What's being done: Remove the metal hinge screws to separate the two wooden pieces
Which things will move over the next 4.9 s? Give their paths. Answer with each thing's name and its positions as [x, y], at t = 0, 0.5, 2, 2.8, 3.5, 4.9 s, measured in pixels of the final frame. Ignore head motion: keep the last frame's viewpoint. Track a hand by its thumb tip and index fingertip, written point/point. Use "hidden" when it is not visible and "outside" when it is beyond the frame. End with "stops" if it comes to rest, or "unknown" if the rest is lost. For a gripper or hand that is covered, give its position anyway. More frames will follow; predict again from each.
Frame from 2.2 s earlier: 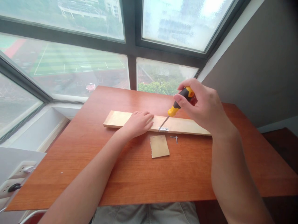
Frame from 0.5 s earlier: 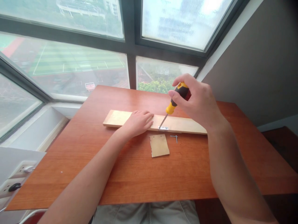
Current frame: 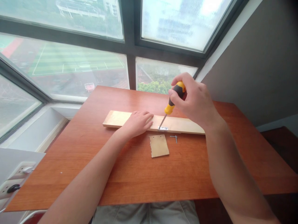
yellow and black screwdriver: [171, 105] [171, 104] [173, 105] [173, 105] [173, 106] [177, 106]
left hand: [153, 122]/[154, 120] [153, 122]/[154, 119] [156, 125]/[154, 120] [155, 131]/[152, 119] stops
right hand: [172, 93]/[172, 87] [172, 94]/[172, 86] [173, 96]/[175, 91] [177, 96]/[174, 90] [173, 93]/[177, 91] [184, 95]/[182, 88]

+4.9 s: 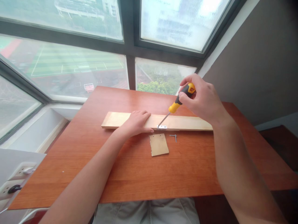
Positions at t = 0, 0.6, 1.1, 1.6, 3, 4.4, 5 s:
yellow and black screwdriver: [176, 105] [184, 105] [182, 107] [181, 107] [178, 106] stops
right hand: [182, 95]/[180, 88] [191, 96]/[189, 90] [182, 96]/[190, 95] [183, 93]/[182, 91] [182, 91]/[185, 89] [180, 94]/[178, 97] [177, 96]/[180, 95]

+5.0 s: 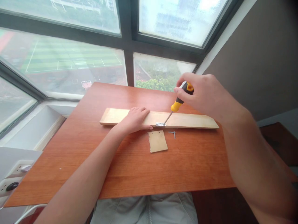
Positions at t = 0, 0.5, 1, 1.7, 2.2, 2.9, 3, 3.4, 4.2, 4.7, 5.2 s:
right hand: [177, 91]/[179, 90] [179, 94]/[174, 90] [177, 87]/[175, 75] [174, 91]/[176, 89] [183, 94]/[177, 91] [181, 94]/[179, 96] [183, 93]/[180, 95] [182, 93]/[180, 95] [180, 97]/[175, 92] [181, 95]/[179, 95] [183, 96]/[176, 92]

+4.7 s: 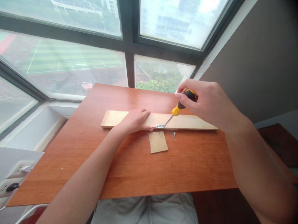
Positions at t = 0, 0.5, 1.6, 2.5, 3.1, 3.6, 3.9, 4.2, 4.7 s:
right hand: [181, 96]/[179, 97] [183, 97]/[176, 93] [179, 98]/[178, 96] [180, 97]/[180, 99] [181, 104]/[178, 98] [182, 102]/[180, 101] [184, 102]/[179, 99] [186, 102]/[179, 97] [186, 105]/[177, 97]

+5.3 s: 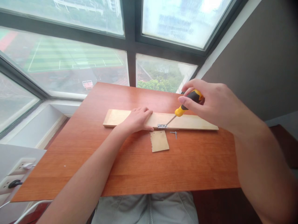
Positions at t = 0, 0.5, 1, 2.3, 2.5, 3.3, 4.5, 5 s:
yellow and black screwdriver: [183, 108] [183, 108] [183, 107] [184, 107] [183, 107] [186, 108] [182, 107] [186, 103]
right hand: [184, 100]/[182, 95] [183, 93]/[181, 96] [186, 93]/[184, 93] [190, 91]/[182, 91] [190, 100]/[178, 85] [192, 95]/[185, 90] [188, 98]/[183, 92] [194, 96]/[188, 90]

